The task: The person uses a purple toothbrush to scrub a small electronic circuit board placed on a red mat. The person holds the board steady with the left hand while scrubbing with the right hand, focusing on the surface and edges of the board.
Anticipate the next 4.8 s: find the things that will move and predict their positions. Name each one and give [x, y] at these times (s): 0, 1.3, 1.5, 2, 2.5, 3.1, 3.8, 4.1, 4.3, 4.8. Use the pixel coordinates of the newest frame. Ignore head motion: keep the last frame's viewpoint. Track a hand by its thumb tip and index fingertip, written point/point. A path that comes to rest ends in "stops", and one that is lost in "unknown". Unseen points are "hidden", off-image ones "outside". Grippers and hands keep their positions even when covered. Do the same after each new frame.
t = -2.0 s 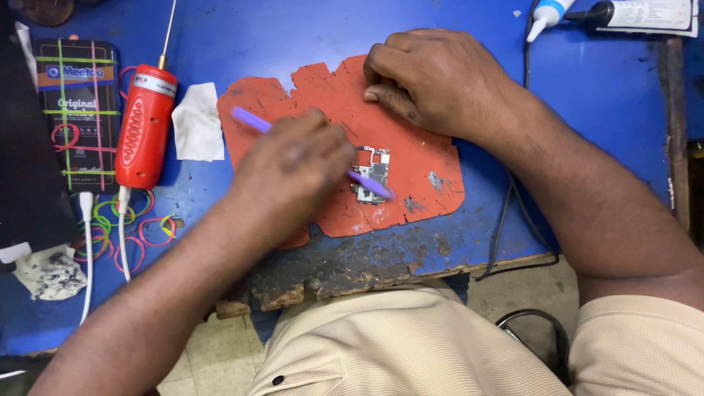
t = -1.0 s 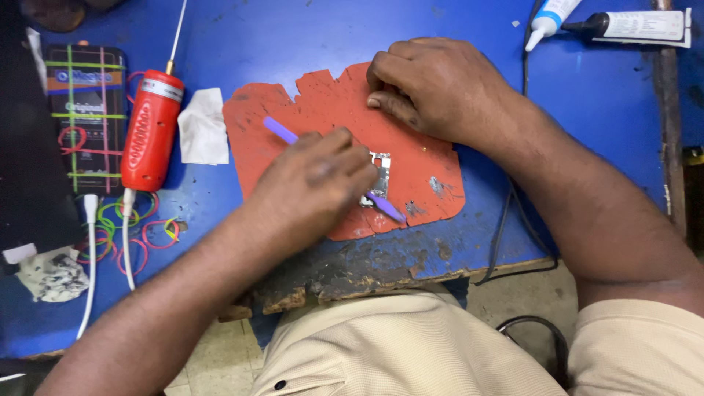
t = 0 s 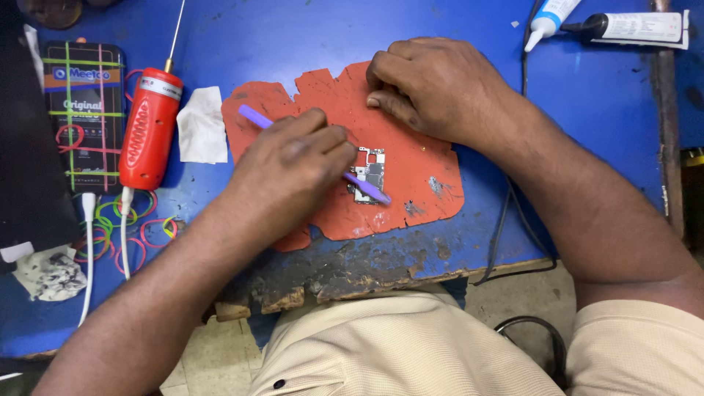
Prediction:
purple toothbrush: [315, 155] [365, 107] [397, 55] [401, 116] [385, 127] [398, 107] [400, 105] [401, 106] [382, 135] [398, 106]
small circuit board: [370, 174] [364, 163] [363, 167] [358, 165] stops
left hand: [343, 176]/[344, 167] [379, 195]/[371, 114] [354, 202]/[363, 137] [333, 189]/[359, 127] [323, 184]/[354, 131] [322, 178]/[357, 129] stops
right hand: [372, 104]/[382, 83] [393, 138]/[381, 110] [425, 81]/[417, 56] [414, 121]/[414, 98] [410, 114]/[392, 107] [409, 105]/[395, 102] [408, 101]/[395, 100] [412, 104]/[400, 102] [409, 116]/[402, 112] [400, 104]/[389, 103]

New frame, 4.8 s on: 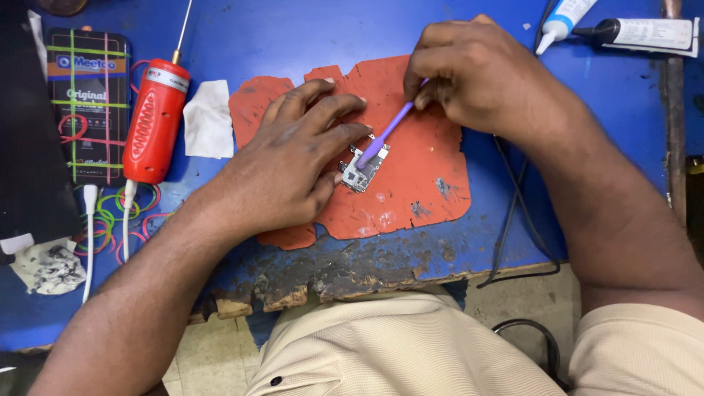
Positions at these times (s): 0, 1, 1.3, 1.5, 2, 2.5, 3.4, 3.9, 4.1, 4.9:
purple toothbrush: [408, 106] [420, 101] [421, 102] [407, 123] [411, 104] [401, 118] [382, 135] [402, 103] [394, 120] [390, 117]
left hand: [329, 175]/[365, 127] [330, 173]/[363, 128] [330, 173]/[365, 126] [331, 172]/[365, 125] [329, 172]/[364, 126] [328, 177]/[364, 130] [332, 166]/[363, 130] [327, 158]/[362, 125] [337, 159]/[365, 127] [337, 154]/[359, 124]
right hand: [410, 104]/[399, 103] [427, 99]/[416, 100] [431, 102]/[422, 103] [434, 107]/[426, 110] [431, 101]/[424, 101] [421, 116]/[412, 111] [416, 119]/[401, 114] [412, 110]/[404, 108] [410, 114]/[403, 114] [416, 106]/[407, 107]

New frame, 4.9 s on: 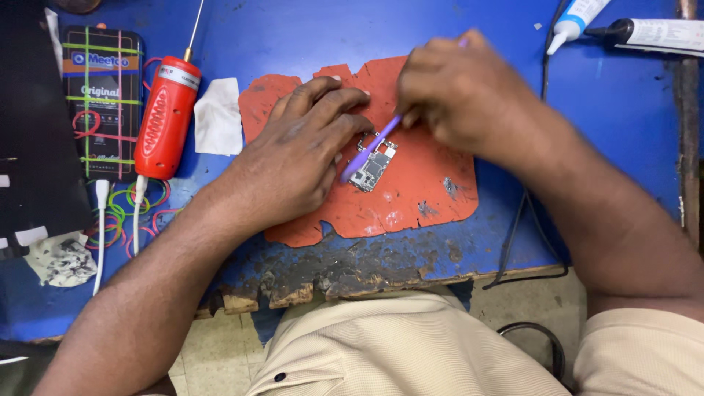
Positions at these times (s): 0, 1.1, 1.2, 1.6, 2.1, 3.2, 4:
purple toothbrush: [398, 117] [400, 122] [415, 102] [400, 124] [424, 96] [401, 127] [424, 104]
left hand: [344, 153]/[367, 123] [337, 157]/[369, 125] stops
right hand: [424, 106]/[415, 106] [419, 118]/[416, 115] [422, 112]/[416, 109] [425, 108]/[416, 111] [440, 101]/[429, 100] [437, 105]/[426, 109] [441, 105]/[429, 106]

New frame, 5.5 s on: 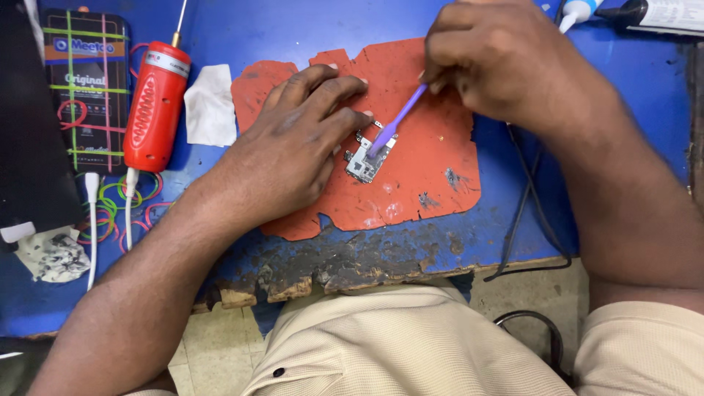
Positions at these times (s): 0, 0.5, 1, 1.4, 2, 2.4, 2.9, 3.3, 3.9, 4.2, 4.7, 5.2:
purple toothbrush: [425, 87] [400, 119] [417, 89] [397, 121] [406, 106] [399, 119] [427, 86] [413, 105] [410, 90] [416, 85] [405, 115] [418, 102]
left hand: [331, 152]/[363, 117] [332, 149]/[364, 116] [333, 149]/[364, 116] [329, 150]/[364, 115] [330, 150]/[363, 117] [331, 151]/[364, 117] [332, 150]/[362, 116] [333, 148]/[362, 116] [334, 149]/[363, 116] [336, 149]/[365, 115] [344, 152]/[366, 116] [349, 153]/[365, 120]
right hand: [436, 86]/[426, 91] [441, 104]/[420, 101] [432, 99]/[420, 94] [427, 101]/[416, 100] [426, 95]/[420, 102] [438, 99]/[430, 107] [438, 87]/[426, 90] [437, 96]/[428, 97] [430, 96]/[415, 99] [430, 96]/[415, 96] [434, 108]/[421, 112] [446, 97]/[434, 104]

